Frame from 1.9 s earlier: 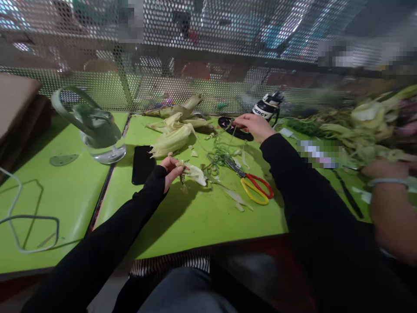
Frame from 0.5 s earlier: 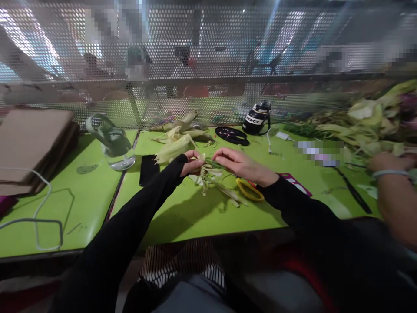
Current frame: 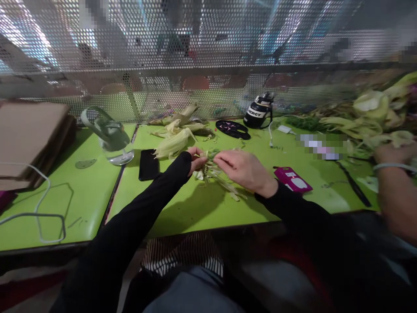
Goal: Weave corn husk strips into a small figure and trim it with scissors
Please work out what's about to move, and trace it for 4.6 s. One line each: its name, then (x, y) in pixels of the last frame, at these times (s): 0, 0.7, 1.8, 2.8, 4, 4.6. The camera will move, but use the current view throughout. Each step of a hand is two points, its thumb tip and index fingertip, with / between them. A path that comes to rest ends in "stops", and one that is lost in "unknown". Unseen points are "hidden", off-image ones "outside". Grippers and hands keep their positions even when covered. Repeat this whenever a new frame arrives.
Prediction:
small woven corn husk figure: (208, 169) (202, 169) (209, 173) (201, 172) (188, 179) (191, 181)
thin green tying strand: (210, 158) (203, 163) (209, 165) (199, 166) hidden hidden
left hand: (214, 160)/(202, 159) (201, 157)/(196, 160) (206, 166)/(199, 169) (198, 163)/(190, 167) (189, 172)/(183, 173) (190, 171)/(189, 175)
right hand: (214, 158)/(214, 167) (207, 169)/(205, 170) (216, 162)/(212, 166) (204, 161)/(204, 166) (186, 167)/(191, 170) (189, 166)/(192, 169)

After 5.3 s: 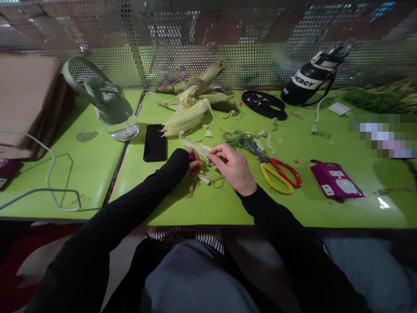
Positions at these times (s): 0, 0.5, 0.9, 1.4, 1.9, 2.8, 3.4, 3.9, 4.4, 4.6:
left hand: (204, 165)/(196, 159) (201, 164)/(201, 161) (202, 164)/(195, 155) (200, 166)/(198, 162) (205, 169)/(198, 160) (197, 169)/(202, 160) stops
right hand: (207, 155)/(210, 155) (202, 144)/(196, 139) (200, 165)/(200, 164) (203, 162)/(204, 165) (202, 163)/(200, 164) (204, 163)/(204, 167) (204, 165)/(201, 164) (202, 165)/(200, 166) stops

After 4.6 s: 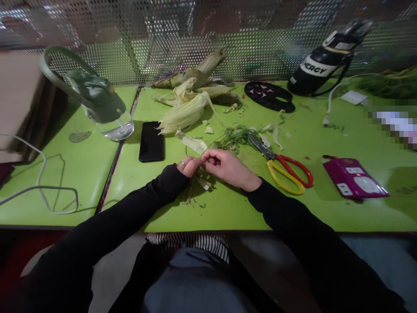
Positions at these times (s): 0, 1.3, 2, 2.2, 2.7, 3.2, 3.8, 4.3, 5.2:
small woven corn husk figure: (200, 179) (193, 179) (202, 177) (202, 177) (198, 171) (195, 171) (211, 176) (198, 176) (196, 172)
thin green tying strand: (207, 149) (199, 155) (203, 151) (200, 161) (202, 156) (197, 157) (199, 167) (200, 167) (200, 159)
left hand: (196, 167)/(204, 161) (185, 166)/(191, 167) (196, 168)/(196, 165) (201, 170)/(197, 169) (198, 168)/(193, 167) (190, 156)/(186, 162) (191, 164)/(189, 175) (189, 153)/(186, 168) (198, 159)/(195, 156)
right hand: (202, 164)/(203, 166) (192, 165)/(191, 166) (198, 159)/(200, 165) (198, 159)/(197, 159) (200, 165)/(205, 171) (201, 165)/(207, 170) (219, 149)/(221, 160) (208, 156)/(213, 166) (196, 156)/(204, 162)

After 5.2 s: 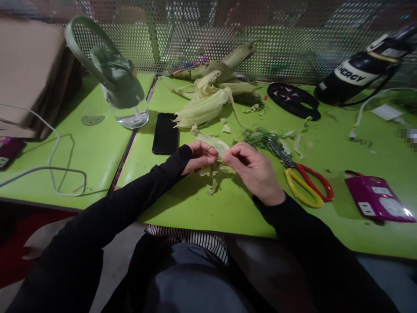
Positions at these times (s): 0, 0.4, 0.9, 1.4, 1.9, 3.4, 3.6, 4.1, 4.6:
small woven corn husk figure: (214, 171) (217, 176) (217, 175) (217, 177) (213, 173) (217, 174) (219, 173) (221, 175) (227, 160)
thin green tying strand: (220, 159) (214, 160) (214, 159) (213, 161) (215, 162) (215, 160) (217, 159) (223, 152) (233, 152)
left hand: (219, 158)/(213, 155) (221, 165)/(212, 165) (220, 159)/(208, 152) (217, 162)/(211, 151) (211, 161)/(210, 159) (212, 164)/(207, 168) (209, 164)/(206, 168) (206, 167)/(205, 170) (227, 163)/(219, 159)
right hand: (219, 155)/(224, 162) (214, 160)/(214, 156) (218, 161)/(215, 162) (213, 162)/(216, 164) (215, 158)/(218, 160) (214, 156)/(217, 162) (222, 150)/(223, 158) (232, 146)/(239, 161) (251, 128)/(246, 145)

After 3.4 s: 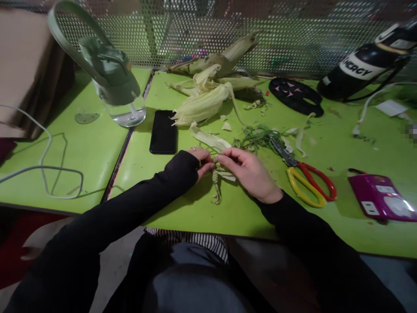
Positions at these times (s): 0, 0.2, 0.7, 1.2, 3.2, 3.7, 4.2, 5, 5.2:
small woven corn husk figure: (218, 175) (219, 173) (222, 175) (228, 159) (230, 155) (225, 161) (224, 172) (224, 172) (225, 167)
scissors with red and yellow handles: (300, 171) (300, 171) (300, 171) (300, 171) (279, 225) (305, 218) (285, 207) (290, 216) (292, 205)
thin green tying strand: (215, 160) (218, 158) (224, 151) (234, 152) hidden hidden hidden hidden hidden
left hand: (212, 164)/(207, 167) (209, 164)/(205, 168) (206, 166)/(205, 170) (228, 163)/(219, 159) (231, 156)/(222, 149) (229, 153)/(222, 151) (247, 169)/(230, 165) (235, 173)/(234, 169) (235, 167)/(230, 163)
right hand: (214, 156)/(217, 162) (223, 150)/(224, 158) (234, 145)/(241, 161) (254, 127)/(248, 144) (285, 238)/(252, 227) (284, 239)/(279, 212) (272, 229)/(268, 202) (266, 228)/(279, 226) (278, 223)/(279, 222)

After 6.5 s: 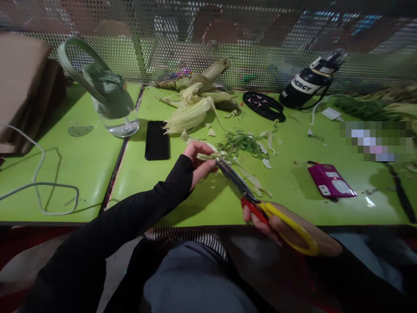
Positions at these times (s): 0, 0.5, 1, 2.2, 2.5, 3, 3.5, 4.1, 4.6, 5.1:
small woven corn husk figure: (209, 158) (210, 159) (210, 159) (207, 154) (201, 150) (204, 151) (205, 153) (212, 156) (212, 165) (213, 170)
scissors with red and yellow handles: (255, 203) (254, 201) (254, 201) (244, 191) (237, 193) (235, 191) (235, 191) (262, 190) (276, 188) (280, 192)
left hand: (219, 161)/(207, 152) (220, 155)/(207, 155) (217, 160)/(209, 159) (206, 151)/(205, 141) (210, 151)/(205, 142) (212, 153)/(204, 147) (215, 157)/(207, 151) (216, 156)/(209, 153) (223, 175)/(218, 168) (221, 178)/(221, 171)
right hand: (254, 221)/(245, 217) (259, 213)/(243, 218) (272, 214)/(245, 221) (233, 201)/(236, 200) (233, 201)/(228, 206) (226, 201)/(221, 203) (229, 201)/(229, 211) (249, 206)/(248, 200) (272, 205)/(277, 183) (294, 208)/(280, 201)

